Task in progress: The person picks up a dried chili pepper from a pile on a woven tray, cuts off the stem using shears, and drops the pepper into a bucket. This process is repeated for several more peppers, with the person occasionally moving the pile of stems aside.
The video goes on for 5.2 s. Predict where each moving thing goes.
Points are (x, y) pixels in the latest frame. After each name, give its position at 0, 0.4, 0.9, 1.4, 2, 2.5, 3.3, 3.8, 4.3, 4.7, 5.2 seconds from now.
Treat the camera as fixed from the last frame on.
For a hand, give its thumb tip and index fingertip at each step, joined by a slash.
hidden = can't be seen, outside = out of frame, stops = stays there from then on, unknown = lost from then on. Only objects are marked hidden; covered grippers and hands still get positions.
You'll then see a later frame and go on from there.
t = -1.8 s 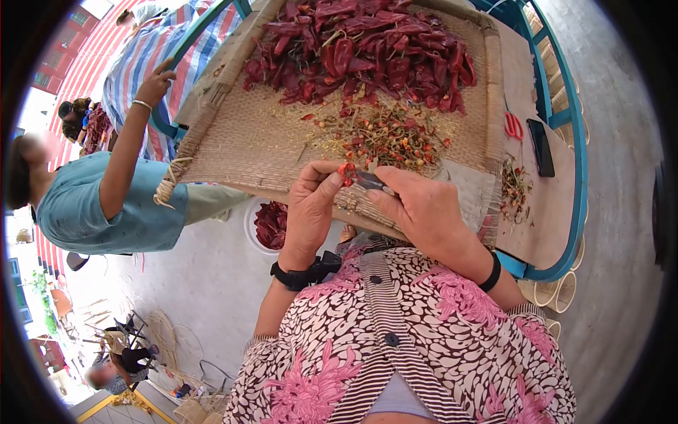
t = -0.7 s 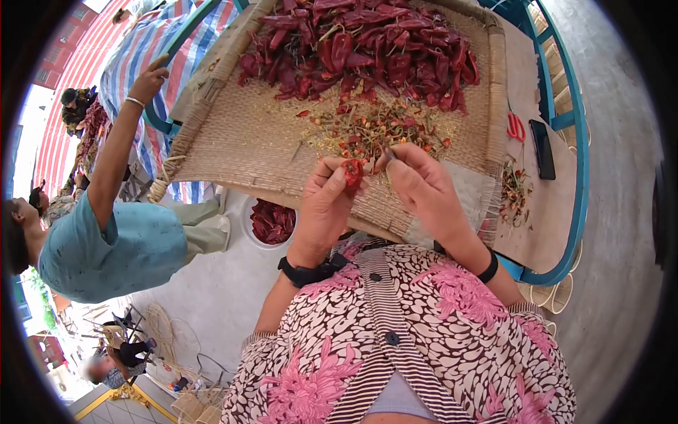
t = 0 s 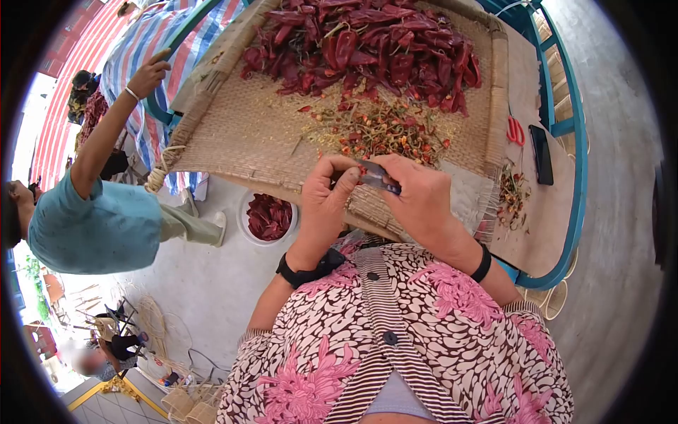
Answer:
dried red chili pepper: (360, 173) (359, 183) (367, 173) (377, 174) (356, 170) (355, 175) (356, 174) (365, 188) (359, 191) (361, 200) (354, 214)
small dark-handled shears: (378, 177) (395, 178) (383, 178) (403, 172) (387, 173) (380, 179) (373, 175) (390, 163) (384, 181) (372, 190) (381, 176)
left hand: (357, 172)/(357, 168) (355, 176)/(357, 179) (360, 178)/(362, 176) (369, 183)/(373, 166) (347, 169)/(355, 161) (349, 171)/(356, 170) (353, 172)/(355, 170) (349, 179)/(360, 178) (349, 184)/(361, 186) (358, 187)/(361, 191) (347, 201)/(361, 204)
right hand: (379, 180)/(377, 165) (370, 184)/(379, 178) (369, 182)/(376, 171) (384, 178)/(390, 175) (388, 187)/(388, 172) (383, 192)/(386, 169) (375, 185)/(378, 177) (395, 160)/(381, 175) (371, 187)/(372, 171) (371, 196)/(372, 180) (372, 201)/(366, 202)

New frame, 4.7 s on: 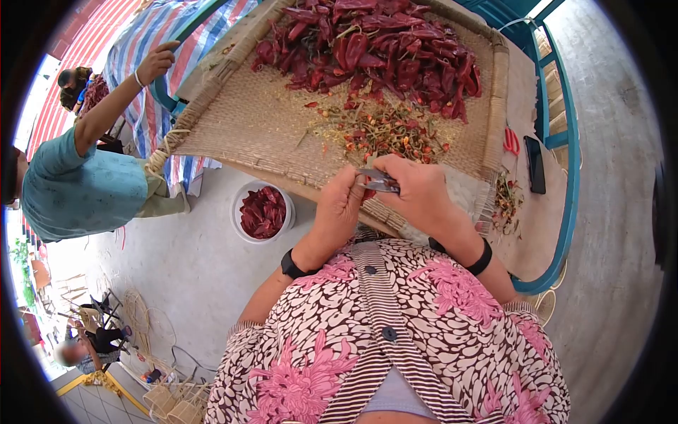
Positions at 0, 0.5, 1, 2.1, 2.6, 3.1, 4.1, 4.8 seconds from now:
dried red chili pepper: (367, 191) (362, 202) (349, 208) (333, 197) (343, 194) (345, 199) (345, 209) (344, 202)
small dark-handled shears: (379, 181) (391, 166) (425, 140) (416, 141) (384, 179) (375, 187) (371, 169) (380, 186)
left hand: (365, 178)/(367, 183) (355, 190)/(368, 194) (343, 199)/(353, 204) (321, 194)/(322, 186) (335, 194)/(341, 189) (340, 184)/(348, 186) (338, 194)/(341, 201) (339, 186)/(346, 184)
right hand: (378, 187)/(379, 171) (381, 189)/(375, 190) (416, 148)/(422, 139) (412, 146)/(410, 144) (356, 188)/(358, 183) (359, 195)/(366, 177) (358, 193)/(357, 198) (360, 194)/(361, 183)

